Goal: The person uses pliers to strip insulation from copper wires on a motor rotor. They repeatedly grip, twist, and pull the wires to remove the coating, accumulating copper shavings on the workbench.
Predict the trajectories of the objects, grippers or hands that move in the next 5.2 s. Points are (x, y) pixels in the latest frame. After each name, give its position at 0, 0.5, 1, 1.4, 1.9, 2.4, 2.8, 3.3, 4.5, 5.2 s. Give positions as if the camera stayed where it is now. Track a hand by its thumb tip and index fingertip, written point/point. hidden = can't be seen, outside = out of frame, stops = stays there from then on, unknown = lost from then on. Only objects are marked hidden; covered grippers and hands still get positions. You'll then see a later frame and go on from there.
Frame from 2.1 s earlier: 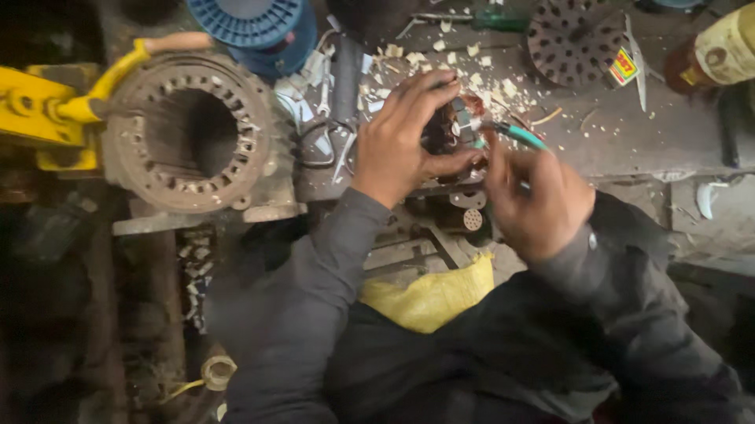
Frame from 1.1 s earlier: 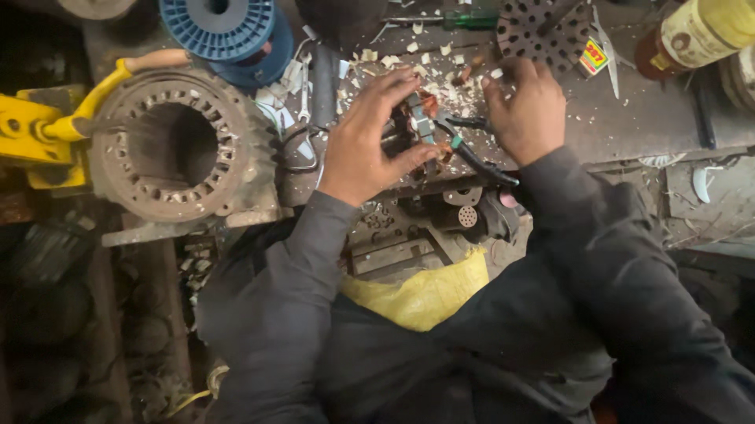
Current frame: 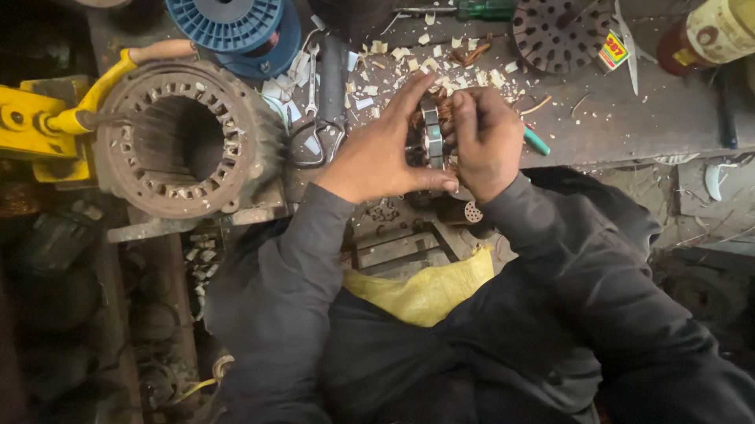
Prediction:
small motor core with copper windings: (431, 132) (422, 120) (414, 121) (427, 124) (438, 132) (449, 134) (442, 124) (452, 133) (457, 129) (462, 131)
left hand: (450, 190)/(426, 75) (443, 163)/(424, 65) (444, 170)/(412, 64) (452, 179)/(428, 66) (433, 129)/(438, 83) (442, 137)/(447, 84) (434, 123)/(443, 80) (441, 114)/(455, 83) (446, 112)/(461, 73) (464, 118)/(458, 80)
right hand: (460, 98)/(454, 107) (464, 91)/(471, 89) (487, 51)/(497, 53) (489, 60)/(490, 52) (456, 102)/(454, 124) (477, 119)/(477, 125) (461, 110)/(472, 102) (483, 88)/(481, 85) (479, 111)/(486, 115) (494, 109)/(494, 109)

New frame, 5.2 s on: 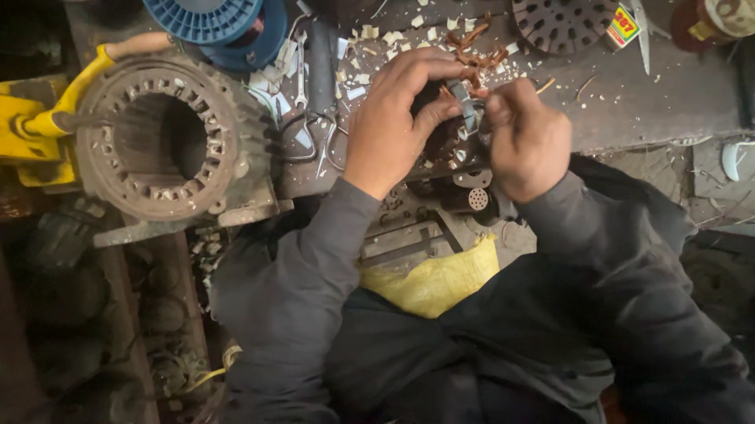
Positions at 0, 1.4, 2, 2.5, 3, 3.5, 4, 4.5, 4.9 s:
small motor core with copper windings: (458, 122) (450, 128) (445, 139) (445, 143) (436, 133) (438, 125) (440, 103) (460, 102) (472, 103)
left hand: (460, 109)/(451, 68) (442, 116)/(448, 71) (438, 114)/(449, 83) (434, 114)/(449, 86) (459, 187)/(440, 72) (435, 158)/(461, 79) (442, 161)/(447, 20) (447, 157)/(462, 35) (465, 163)/(479, 46)
right hand: (492, 97)/(492, 98) (463, 104)/(467, 117) (461, 114)/(465, 124) (463, 124)/(477, 111) (458, 126)/(468, 133) (468, 137)/(470, 158) (467, 134)/(466, 117) (504, 93)/(502, 102) (500, 59)/(507, 27)

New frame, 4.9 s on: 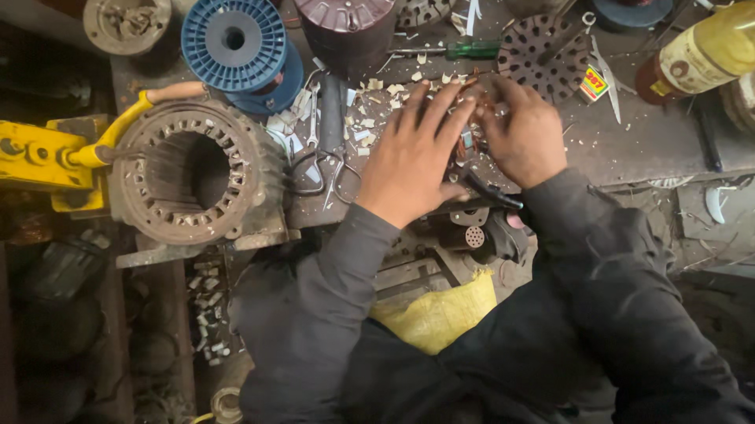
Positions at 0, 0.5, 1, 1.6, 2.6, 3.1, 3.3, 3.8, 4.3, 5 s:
small motor core with copper windings: (462, 146) (458, 144) (464, 155) (460, 161) (469, 155) (456, 163) (458, 165) (466, 150) (459, 155) (442, 156)
left hand: (459, 198)/(466, 100) (464, 179)/(464, 105) (470, 150)/(469, 117) (426, 159)/(473, 123) (473, 169)/(475, 127) (465, 170)/(463, 129) (468, 169)/(468, 131) (474, 166)/(468, 127) (467, 164)/(466, 135) (458, 179)/(449, 113)
right hand: (485, 111)/(490, 85) (475, 159)/(477, 139) (481, 147)/(482, 131) (484, 138)/(486, 130) (495, 139)/(505, 128) (494, 154)/(503, 143) (495, 165)/(503, 157) (502, 133)/(516, 121) (499, 128)/(501, 127) (473, 145)/(474, 125)

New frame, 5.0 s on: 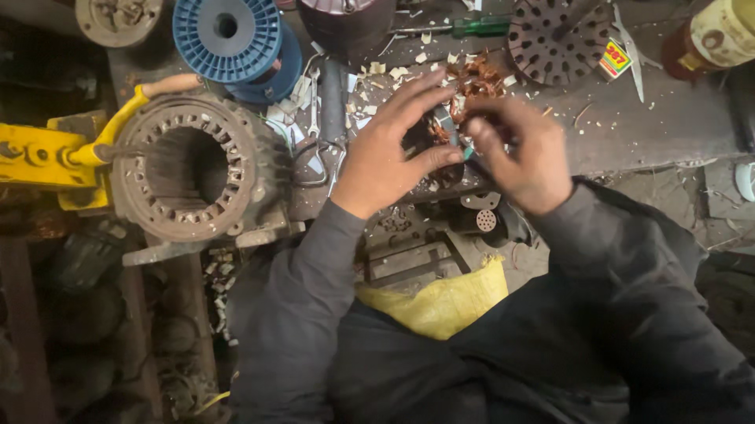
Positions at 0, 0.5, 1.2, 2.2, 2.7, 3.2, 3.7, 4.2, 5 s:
small motor core with copper windings: (444, 137) (453, 143) (447, 146) (445, 141) (441, 140) (435, 153) (449, 165) stops
left hand: (461, 162)/(451, 90) (442, 121)/(456, 92) (438, 137)/(447, 99) (467, 158)/(450, 98) (452, 153)/(438, 91) (433, 152)/(432, 96) (441, 148)/(446, 115) (459, 179)/(446, 109) (435, 146)/(444, 115)
right hand: (478, 124)/(480, 102) (465, 119)/(476, 122) (468, 138)/(463, 138) (469, 106)/(480, 101) (502, 81)/(516, 72) (454, 121)/(453, 126) (465, 127)/(470, 144) (469, 140)/(477, 148) (471, 137)/(474, 153)

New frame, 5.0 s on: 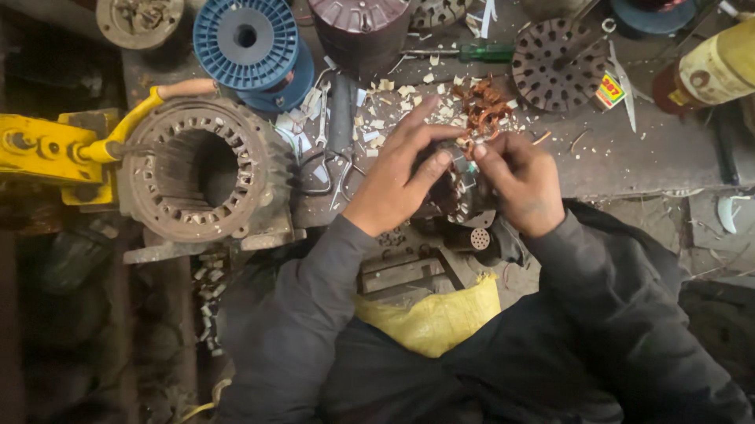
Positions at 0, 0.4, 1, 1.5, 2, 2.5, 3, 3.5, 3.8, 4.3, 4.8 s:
small motor core with copper windings: (455, 180) (455, 179) (455, 180) (445, 173) (429, 173) (434, 165) (430, 161) (452, 167) (468, 174) (473, 162) (470, 162)
left hand: (448, 157)/(457, 129) (448, 169)/(456, 134) (460, 180)/(454, 136) (464, 205)/(448, 141) (446, 205)/(434, 149) (447, 193)/(440, 147) (448, 195)/(448, 125) (469, 205)/(464, 128) (478, 202)/(480, 130) (486, 169)/(487, 106) (471, 165)/(484, 105)
right hand: (480, 151)/(482, 167) (475, 159)/(487, 158) (481, 173)/(482, 169) (473, 175)/(471, 171) (452, 186)/(455, 180) (457, 181)/(461, 174) (486, 116)/(495, 109) (464, 167)/(478, 163) (486, 153)/(505, 167) (484, 165)/(493, 142) (481, 168)/(493, 148)

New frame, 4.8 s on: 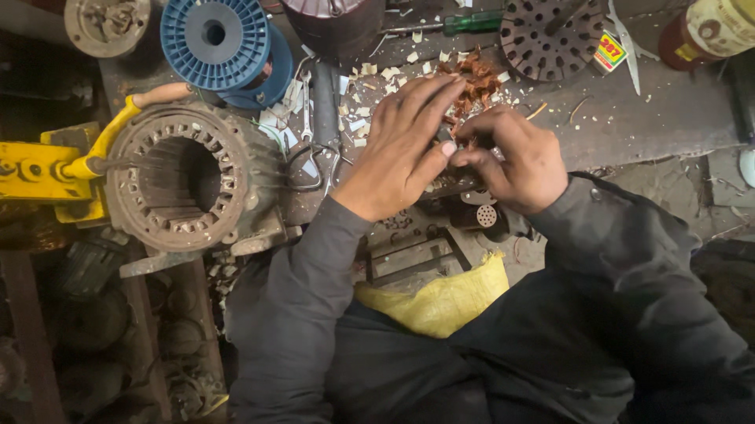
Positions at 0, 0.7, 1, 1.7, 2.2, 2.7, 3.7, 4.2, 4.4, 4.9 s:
small motor core with copper windings: (448, 146) (451, 140) (449, 147) (445, 149) (441, 126) (437, 138) (445, 147) (453, 161) (453, 164) (447, 147)
left hand: (448, 150)/(457, 84) (457, 154)/(466, 95) (460, 165)/(459, 114) (470, 161)/(452, 112) (474, 146)/(445, 92) (464, 159)/(437, 111) (459, 185)/(451, 100) (447, 170)/(463, 117) (448, 166)/(466, 122) (450, 171)/(464, 123)
right hand: (462, 152)/(472, 130) (471, 105)/(470, 104) (491, 134)/(494, 124) (496, 124)/(502, 119) (489, 98)/(505, 93) (521, 78)/(538, 78) (465, 158)/(461, 162) (475, 172)/(474, 171) (486, 183)/(493, 173) (460, 162)/(467, 163)

